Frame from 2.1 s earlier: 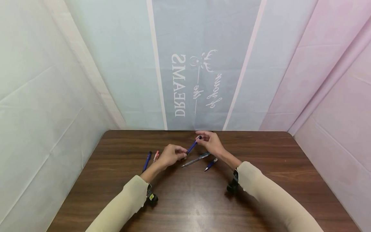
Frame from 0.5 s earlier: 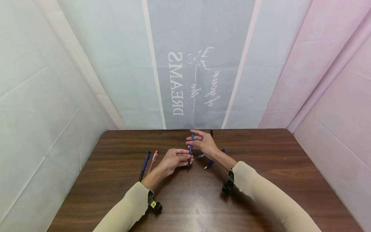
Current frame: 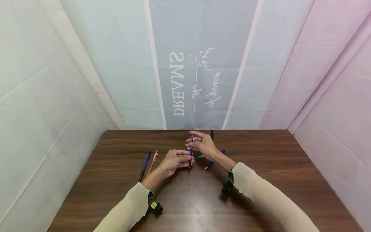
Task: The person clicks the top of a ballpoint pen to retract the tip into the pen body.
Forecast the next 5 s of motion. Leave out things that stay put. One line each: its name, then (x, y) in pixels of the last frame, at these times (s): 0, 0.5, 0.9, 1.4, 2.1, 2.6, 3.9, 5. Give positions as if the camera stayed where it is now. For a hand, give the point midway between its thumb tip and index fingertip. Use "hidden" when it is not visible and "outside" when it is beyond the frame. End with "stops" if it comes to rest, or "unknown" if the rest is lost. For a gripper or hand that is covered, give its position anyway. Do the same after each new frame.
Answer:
blue pen with black grip: (191, 151) (190, 152) (189, 154) (187, 155) (182, 158) (177, 159) (165, 165) (163, 167)
left hand: (194, 158) (193, 158) (193, 159) (190, 161) (184, 164) (179, 166) (167, 172) (164, 172)
right hand: (191, 138) (190, 140) (190, 141) (188, 141) (182, 143) (178, 146) (168, 153) (166, 156)

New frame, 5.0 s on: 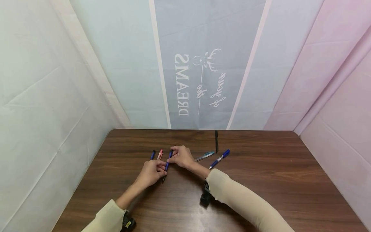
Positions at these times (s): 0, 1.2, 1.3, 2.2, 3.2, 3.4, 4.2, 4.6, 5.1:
black pen: (217, 142) (217, 142) (217, 142) (217, 142) (217, 142) (217, 142) (217, 142) (212, 137) (211, 136)
left hand: (168, 172) (169, 172) (170, 172) (177, 163) (191, 161) (193, 160) (197, 162) stops
right hand: (171, 156) (173, 157) (174, 157) (186, 155) (201, 155) (204, 155) (209, 155) stops

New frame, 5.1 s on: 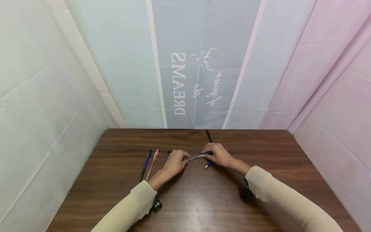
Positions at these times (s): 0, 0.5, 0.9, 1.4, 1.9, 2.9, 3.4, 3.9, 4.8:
left hand: (192, 161) (192, 160) (192, 160) (195, 164) (197, 164) (201, 164) (200, 165) (199, 165) (198, 168)
right hand: (205, 156) (205, 155) (206, 153) (204, 148) (202, 143) (197, 142) (195, 143) stops

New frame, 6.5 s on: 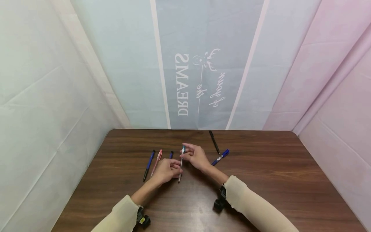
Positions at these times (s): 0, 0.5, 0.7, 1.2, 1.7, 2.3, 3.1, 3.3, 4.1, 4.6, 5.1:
left hand: (184, 170) (182, 172) (181, 172) (181, 173) (181, 173) (180, 172) (180, 170) (181, 169) (186, 164) (189, 161) (195, 161)
right hand: (184, 151) (184, 152) (183, 153) (183, 154) (183, 154) (182, 156) (183, 157) (185, 157) (194, 157) (200, 157) (208, 160)

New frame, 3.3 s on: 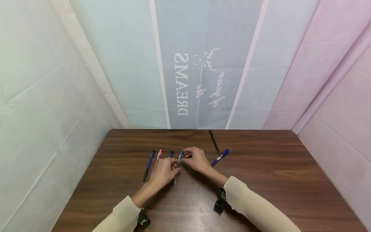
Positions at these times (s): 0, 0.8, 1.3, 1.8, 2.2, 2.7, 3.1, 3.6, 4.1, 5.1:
blue pen with white label: (219, 159) (219, 159) (219, 159) (219, 159) (219, 159) (219, 159) (219, 159) (219, 159) (223, 162) (226, 160)
left hand: (181, 169) (185, 164) (189, 161) (195, 161) (201, 161) (207, 162) (211, 162) (215, 161) (218, 163) (220, 165)
right hand: (184, 157) (194, 157) (200, 157) (208, 160) (214, 162) (224, 162) (229, 158) (232, 154) (232, 153) (229, 153)

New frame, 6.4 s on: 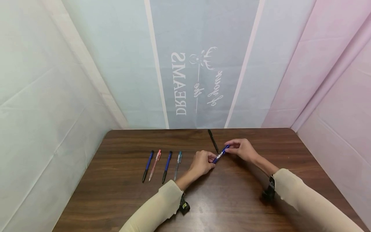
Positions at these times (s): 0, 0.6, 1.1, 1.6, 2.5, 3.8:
blue pen with white label: (220, 155) (217, 154) (214, 154) (210, 155) (210, 158) (204, 159)
left hand: (219, 164) (220, 162) (219, 160) (216, 161) (216, 162) (210, 165)
right hand: (229, 149) (225, 143) (219, 140) (212, 140) (211, 142) (207, 143)

